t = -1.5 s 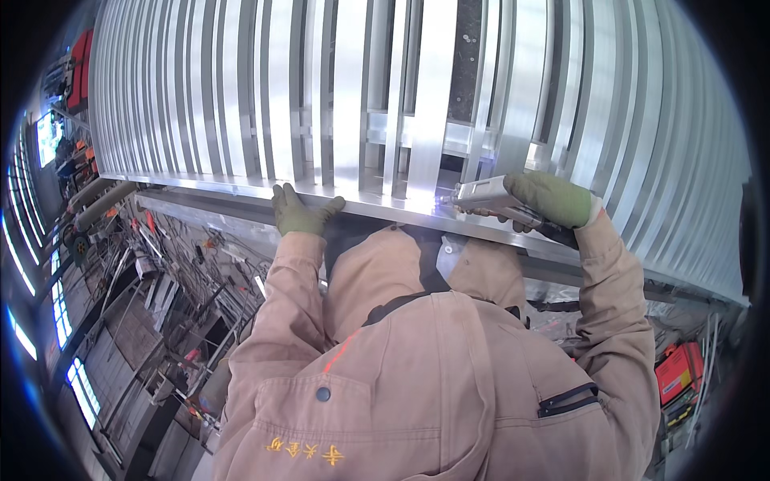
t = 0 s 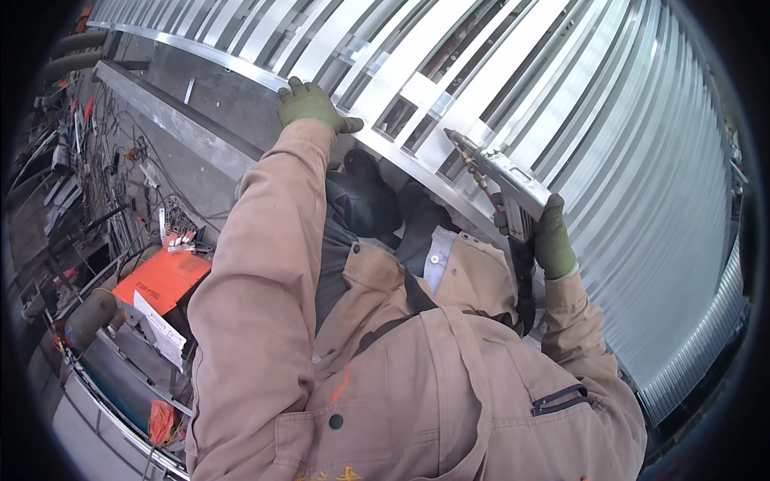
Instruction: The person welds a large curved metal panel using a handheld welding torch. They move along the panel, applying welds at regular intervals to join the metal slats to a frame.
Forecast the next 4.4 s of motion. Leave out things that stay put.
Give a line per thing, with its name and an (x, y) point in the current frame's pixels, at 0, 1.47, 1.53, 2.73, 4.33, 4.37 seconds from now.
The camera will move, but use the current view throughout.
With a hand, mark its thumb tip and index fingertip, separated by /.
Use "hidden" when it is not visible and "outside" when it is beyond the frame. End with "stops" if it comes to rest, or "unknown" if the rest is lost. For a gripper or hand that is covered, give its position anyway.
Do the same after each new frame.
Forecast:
silver handheld welding torch: (510, 180) (549, 225) (551, 230) (561, 234) (538, 230) (538, 230)
left hand: (355, 127)/(305, 87) (350, 132)/(311, 103) (353, 131)/(310, 104) (426, 187)/(420, 172) (424, 197)/(428, 186) (425, 197)/(428, 185)
right hand: (558, 192)/(508, 183) (588, 274)/(545, 232) (583, 281)/(545, 238) (592, 275)/(553, 239) (535, 254)/(542, 225) (536, 254)/(542, 224)

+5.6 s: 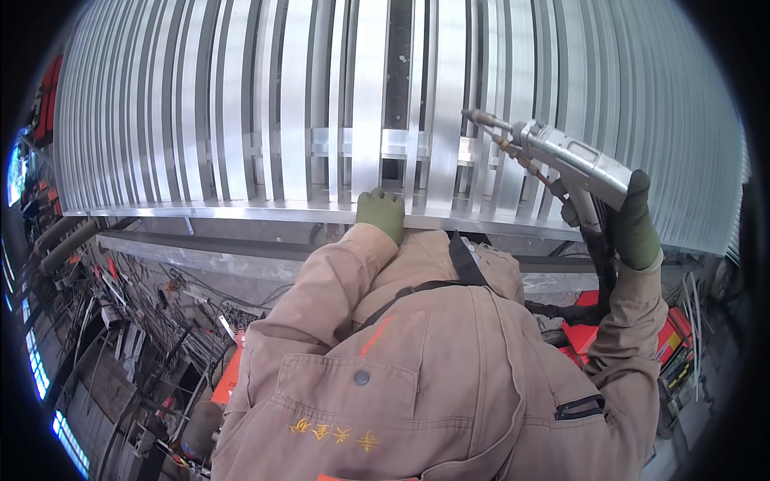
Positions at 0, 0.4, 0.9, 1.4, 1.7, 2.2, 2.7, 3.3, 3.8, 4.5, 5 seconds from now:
silver handheld welding torch: (568, 160) (534, 156) (477, 186) (467, 188) (462, 187) (462, 187) (462, 188) (471, 190) (516, 195) (524, 228) (530, 238)
left hand: (396, 222)/(394, 207) (396, 219)/(396, 207) (363, 222)/(314, 200) (363, 220)/(307, 202) (362, 220)/(304, 202) (360, 222)/(304, 203) (358, 222)/(302, 202) (355, 221)/(300, 204) (354, 218)/(304, 193) (406, 159)/(384, 131) (447, 131)/(408, 90)
right hand: (649, 166)/(567, 161) (583, 149)/(539, 162) (492, 163)/(478, 189) (475, 170)/(466, 195) (471, 161)/(464, 197) (467, 164)/(459, 197) (467, 170)/(467, 201) (477, 172)/(472, 199) (540, 212)/(513, 197) (541, 266)/(533, 218) (540, 271)/(536, 224)

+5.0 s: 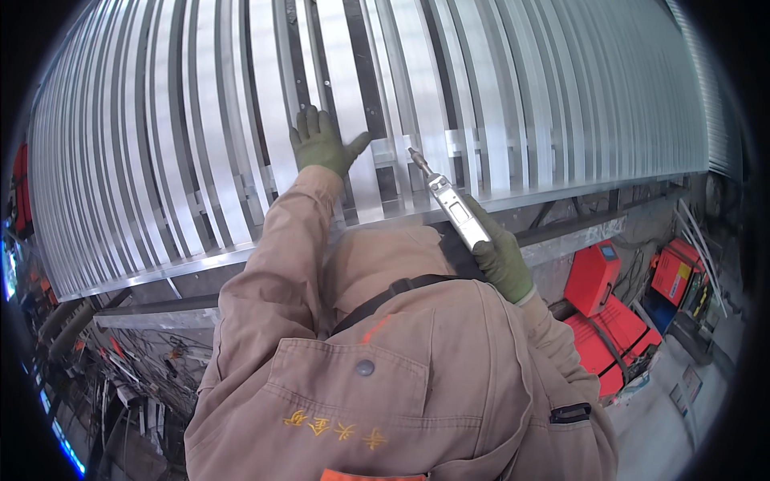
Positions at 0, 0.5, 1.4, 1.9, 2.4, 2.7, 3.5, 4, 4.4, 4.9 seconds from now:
silver handheld welding torch: (458, 214) (461, 227) (455, 221) (451, 218) (448, 215) (448, 214) (447, 213) (456, 192) (488, 130) (403, 170)
left hand: (365, 138)/(318, 112) (376, 129)/(322, 115) (369, 131)/(322, 119) (369, 132)/(320, 118) (370, 133)/(322, 121) (370, 133)/(321, 120) (369, 133)/(323, 121) (345, 137)/(307, 129) (289, 204)/(266, 210) (290, 200)/(267, 209)
right hand: (473, 244)/(467, 199) (477, 260)/(470, 218) (470, 256)/(465, 210) (466, 252)/(462, 206) (465, 249)/(460, 205) (464, 249)/(459, 204) (463, 248)/(459, 203) (493, 203)/(461, 183) (522, 84)/(489, 130) (397, 140)/(414, 180)

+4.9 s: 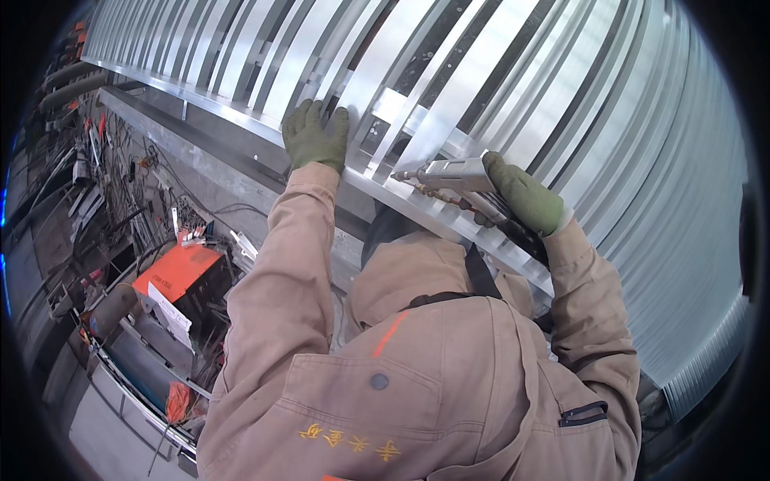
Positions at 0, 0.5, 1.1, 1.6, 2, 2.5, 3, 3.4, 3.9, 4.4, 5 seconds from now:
silver handheld welding torch: (463, 178) (456, 176) (455, 177) (455, 179) (458, 183) (462, 186) (467, 190) (473, 196) (478, 202) (515, 222) (507, 269)
right hand: (483, 152)/(464, 193) (479, 150)/(460, 189) (476, 153)/(459, 193) (474, 156)/(459, 197) (478, 160)/(464, 201) (484, 162)/(470, 203) (487, 172)/(469, 202) (494, 178)/(470, 205) (498, 187)/(474, 213) (545, 242)/(504, 227) (511, 310)/(515, 261)

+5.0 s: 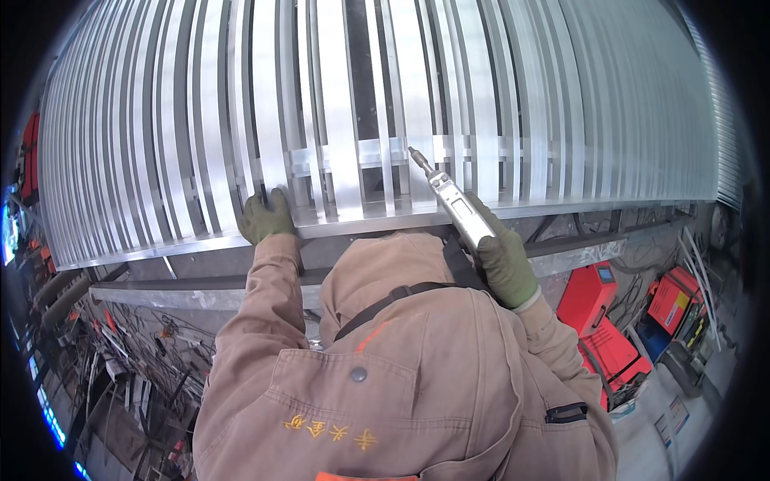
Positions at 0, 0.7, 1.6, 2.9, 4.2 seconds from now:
silver handheld welding torch: (458, 209) (469, 199) (496, 140) (457, 182) (485, 186)
left hand: (276, 190)/(259, 195) (275, 190)/(255, 195) (271, 194)/(253, 201) (395, 136)/(368, 131) (395, 141)/(373, 147)
right hand: (481, 236)/(468, 199) (493, 222)/(474, 183) (537, 103)/(502, 144) (474, 171)/(463, 193) (526, 180)/(491, 191)

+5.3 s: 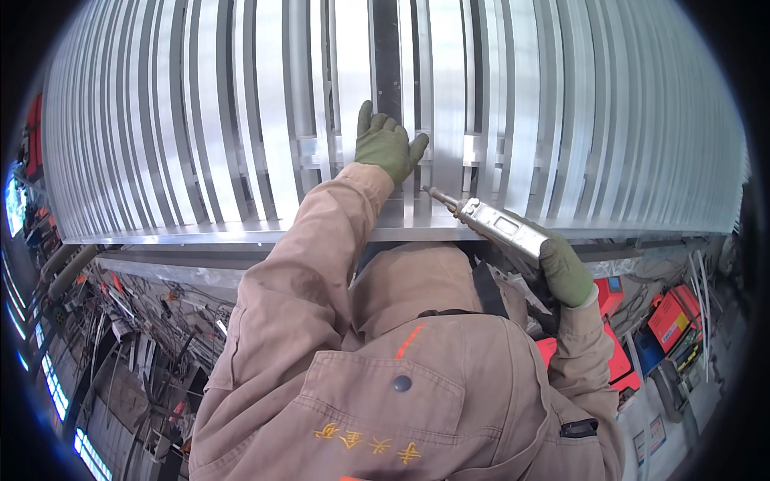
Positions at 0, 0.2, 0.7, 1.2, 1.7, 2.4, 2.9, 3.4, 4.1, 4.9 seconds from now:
silver handheld welding torch: (503, 228) (502, 228) (507, 202) (472, 202) (467, 200) (468, 202) (471, 205) (541, 223) (533, 253) (531, 248)
left hand: (422, 139)/(395, 136) (423, 139)/(396, 137) (420, 137)/(394, 142) (417, 134)/(393, 144) (421, 133)/(395, 142) (419, 135)/(393, 141) (414, 135)/(389, 140) (408, 135)/(382, 138) (440, 126)/(404, 84) (449, 117)/(395, 84)
right hand: (549, 245)/(503, 217) (544, 242)/(506, 223) (539, 219)/(528, 205) (484, 183)/(477, 205) (475, 182)/(476, 211) (479, 188)/(466, 203) (484, 190)/(470, 200) (574, 253)/(536, 218) (540, 299)/(541, 238) (538, 294)/(538, 236)

